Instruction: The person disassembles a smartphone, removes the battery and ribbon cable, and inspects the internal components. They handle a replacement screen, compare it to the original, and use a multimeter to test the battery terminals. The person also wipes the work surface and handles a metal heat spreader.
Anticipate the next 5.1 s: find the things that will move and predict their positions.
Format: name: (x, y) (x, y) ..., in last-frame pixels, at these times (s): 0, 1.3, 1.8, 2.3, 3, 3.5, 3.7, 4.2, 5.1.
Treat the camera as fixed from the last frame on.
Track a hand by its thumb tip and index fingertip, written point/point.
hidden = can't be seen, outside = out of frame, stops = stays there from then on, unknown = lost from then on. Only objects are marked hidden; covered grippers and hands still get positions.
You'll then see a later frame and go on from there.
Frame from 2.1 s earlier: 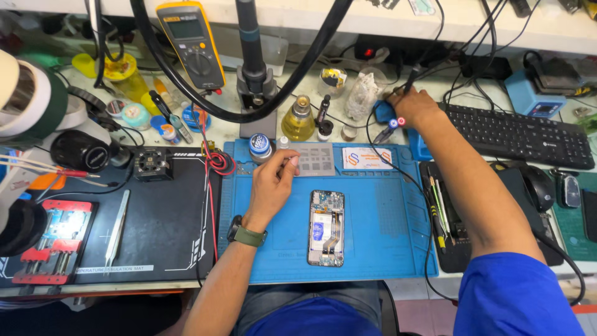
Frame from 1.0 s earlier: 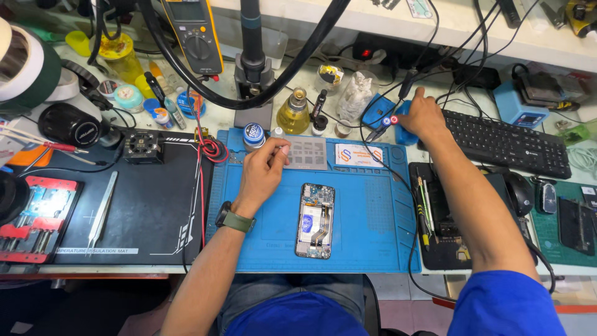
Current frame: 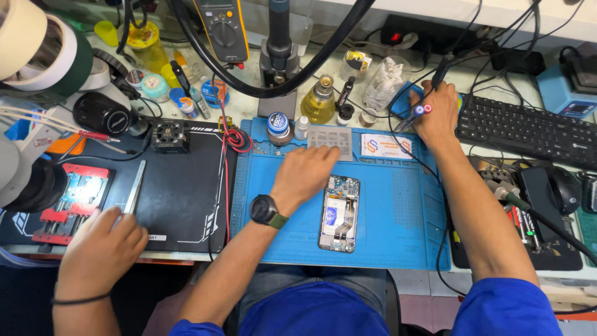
opened smartphone frame with battery: (340, 214) (340, 214) (340, 214) (340, 214) (341, 213) (338, 217) (347, 201) (356, 180) (380, 187)
black ribbon cable: (348, 217) (348, 217) (348, 217) (348, 217) (349, 218) (347, 222) (355, 207) (364, 189) (389, 201)
small blue charging circuit board: (340, 246) (340, 246) (340, 246) (340, 246) (342, 249) (342, 252) (342, 238) (350, 225) (371, 244)
blue phone motherboard: (343, 187) (343, 187) (343, 187) (343, 187) (343, 187) (338, 189) (353, 174) (364, 148) (389, 149)
left hand: (327, 163)/(331, 159) (300, 152)/(298, 148) (302, 133)/(301, 131) (321, 127)/(321, 123) (331, 213)/(318, 188) (336, 217)/(313, 179) (343, 202)/(326, 166) (357, 180)/(385, 166) (341, 171)/(387, 171)
right hand: (409, 92)/(424, 80) (391, 113)/(421, 88) (408, 190)/(418, 180) (273, 218)/(264, 194) (365, 238)/(375, 210) (371, 232)/(376, 210) (373, 216)/(381, 195) (363, 206)/(356, 192) (400, 184)/(416, 167)

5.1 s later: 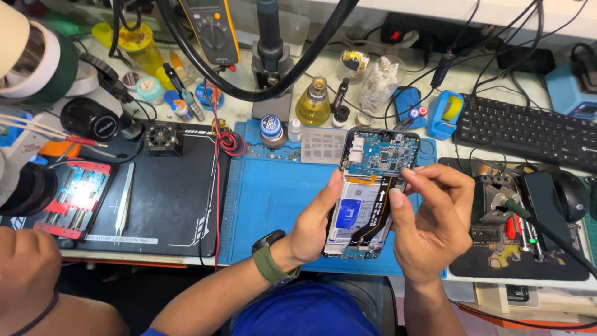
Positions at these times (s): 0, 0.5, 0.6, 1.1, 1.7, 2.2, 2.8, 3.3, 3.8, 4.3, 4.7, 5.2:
opened smartphone frame with battery: (369, 194) (331, 226) (329, 229) (332, 231) (332, 228) (335, 230) (334, 232) (337, 233) (334, 231) (337, 234) (325, 224) (312, 220)
black ribbon cable: (379, 209) (345, 238) (344, 241) (346, 244) (345, 241) (347, 243) (347, 251) (350, 245) (346, 242) (350, 245) (340, 233) (324, 223)
small blue charging circuit board: (359, 252) (339, 277) (337, 282) (338, 280) (337, 274) (336, 277) (337, 279) (338, 282) (337, 280) (340, 284) (339, 273) (328, 263)
blue phone motherboard: (381, 155) (331, 189) (329, 192) (332, 197) (332, 196) (336, 198) (338, 221) (342, 214) (339, 195) (340, 202) (320, 189) (306, 185)
left hand: (331, 177)/(379, 177) (297, 210)/(343, 202) (293, 214)/(340, 205) (296, 219)/(355, 212) (299, 218)/(353, 213) (302, 214)/(355, 211) (300, 213)/(354, 214) (302, 214)/(359, 214) (301, 211)/(357, 213) (303, 211)/(359, 214) (290, 203)/(345, 199) (282, 196)/(323, 193)
right hand: (390, 192)/(406, 175) (347, 222)/(356, 198) (344, 228)/(352, 204) (376, 212)/(375, 194) (364, 202)/(360, 180) (363, 202)/(360, 183) (367, 247)/(373, 239) (377, 214)/(382, 205) (366, 192)/(368, 180) (363, 195)/(364, 186) (385, 221)/(388, 213) (341, 263)/(329, 248)

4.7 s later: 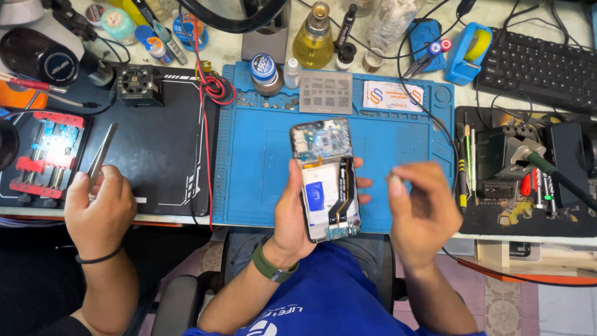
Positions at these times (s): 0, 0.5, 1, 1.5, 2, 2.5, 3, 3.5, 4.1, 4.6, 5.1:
opened smartphone frame with battery: (326, 180) (314, 177) (331, 154) (331, 153) (334, 155) (334, 155) (334, 156) (333, 155) (330, 150) (316, 149) (318, 154)
black ribbon cable: (343, 189) (325, 179) (342, 159) (343, 158) (347, 161) (347, 162) (347, 162) (345, 162) (342, 162) (329, 157) (334, 160)
small blue charging circuit board: (341, 231) (330, 221) (329, 201) (340, 203) (342, 206) (343, 208) (343, 210) (339, 208) (342, 203) (321, 199) (325, 200)
blue phone motherboard: (321, 141) (306, 138) (337, 119) (335, 115) (338, 117) (338, 116) (338, 118) (336, 117) (333, 111) (313, 109) (315, 115)
left hand: (288, 159)/(350, 153) (279, 151)/(325, 147) (323, 188)/(333, 150) (330, 199)/(331, 151) (337, 201)/(335, 146) (334, 204)/(333, 152) (335, 205)/(335, 151) (333, 202)/(332, 153) (334, 204)/(325, 147) (293, 169)/(312, 139) (322, 207)/(316, 144)
right hand: (393, 177)/(397, 167) (344, 221)/(331, 206) (341, 200)/(339, 183) (346, 202)/(342, 187) (349, 205)/(346, 190) (348, 209)/(346, 193) (348, 209)/(345, 193) (345, 204)/(345, 193) (356, 166)/(366, 135) (329, 199)/(330, 186) (336, 207)/(333, 191)

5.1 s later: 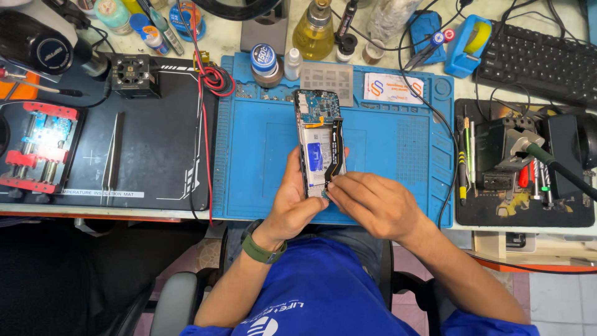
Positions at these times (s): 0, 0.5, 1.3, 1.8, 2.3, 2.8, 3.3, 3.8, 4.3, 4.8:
opened smartphone frame with battery: (320, 147) (322, 146) (285, 135) (295, 141) (282, 136) (273, 132) (275, 136) (289, 145) (298, 143) (294, 138)
black ribbon cable: (337, 152) (340, 146) (373, 138) stops
small blue charging circuit board: (328, 192) (332, 193) (306, 180) (311, 189) (319, 188) (328, 183) (327, 186) (337, 170) (343, 184) (350, 182)
blue phone motherboard: (317, 106) (320, 106) (276, 98) (288, 103) (270, 99) (257, 99) (258, 106) (281, 122) (294, 115) (287, 111)
left hand: (324, 200)/(317, 136) (322, 201)/(321, 134) (256, 149)/(282, 118) (269, 158)/(292, 128) (277, 162)/(280, 125) (304, 167)/(267, 129) (314, 162)/(269, 132) (321, 169)/(276, 145) (330, 174)/(292, 144) (329, 170)/(288, 140)
right hand: (338, 199)/(335, 183) (346, 181)/(350, 173) (367, 177)/(370, 166) (309, 201)/(304, 182) (325, 197)/(320, 189) (331, 198)/(334, 188) (334, 197)/(336, 193) (351, 205)/(347, 194) (355, 202)/(359, 200) (355, 192)/(366, 200)

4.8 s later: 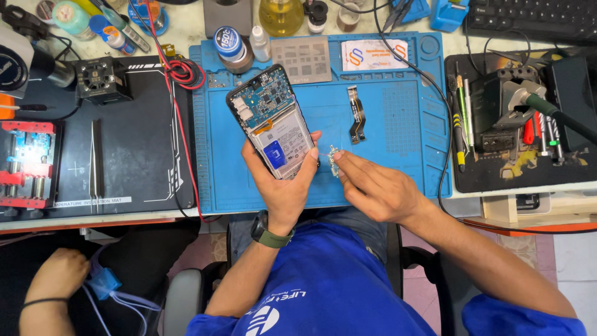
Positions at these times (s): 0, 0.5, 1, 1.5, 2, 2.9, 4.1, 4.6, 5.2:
opened smartphone frame with battery: (273, 123) (277, 126) (267, 121) (274, 122) (283, 122) (289, 124) (289, 110) (378, 130) (438, 116)
black ribbon cable: (357, 115) (357, 115) (357, 115) (357, 115) (360, 101) (365, 105) stops
small blue charging circuit board: (334, 161) (329, 165) (367, 129) (370, 98) stops
phone screen with green backing: hidden hidden hidden hidden hidden hidden (254, 149) (252, 150) (321, 91)
blue phone motherboard: (261, 95) (266, 97) (250, 90) (259, 87) (272, 85) (272, 91) (269, 79) (374, 98) (438, 86)
left hand: (314, 151)/(267, 126) (316, 154)/(272, 126) (303, 146)/(260, 120) (269, 139)/(269, 113) (262, 142)/(279, 111) (249, 134)/(296, 102) (213, 149)/(256, 113) (219, 151)/(258, 120) (282, 69)/(344, 56)
right hand: (343, 171)/(356, 178) (344, 183)/(353, 184) (369, 145)/(372, 136) (371, 114)/(374, 102) (372, 124)/(368, 108) (293, 180)/(325, 126) (299, 155)/(313, 110) (367, 169)/(408, 139) (400, 138)/(426, 117)

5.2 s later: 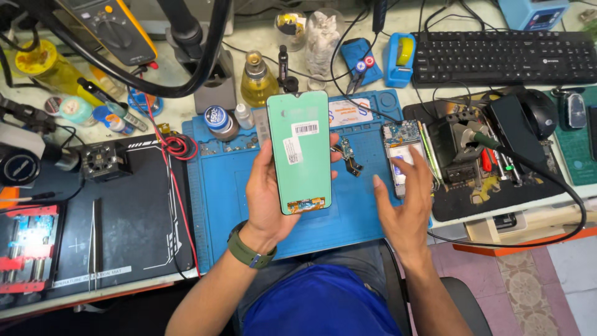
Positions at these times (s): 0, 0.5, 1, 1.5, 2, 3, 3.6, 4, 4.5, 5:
phone screen with green backing: (300, 152) (299, 138) (300, 162) (310, 169) (304, 162) (324, 169) (322, 171) (324, 160) (320, 157) (304, 155)
left hand: (265, 138)/(317, 121) (267, 129)/(305, 112) (277, 160)/(294, 149) (292, 165)/(291, 147) (267, 160)/(321, 143) (301, 175)/(311, 149) (300, 174)/(302, 142) (326, 176)/(294, 130) (299, 163)/(314, 140) (305, 172)/(297, 140)
right hand: (378, 180)/(396, 161) (344, 166)/(329, 153) (331, 177)/(318, 168) (334, 184)/(323, 170) (341, 178)/(328, 178) (347, 194)/(346, 186) (346, 197)/(343, 190) (347, 185)/(346, 175) (341, 187)/(350, 171) (320, 194)/(328, 178)

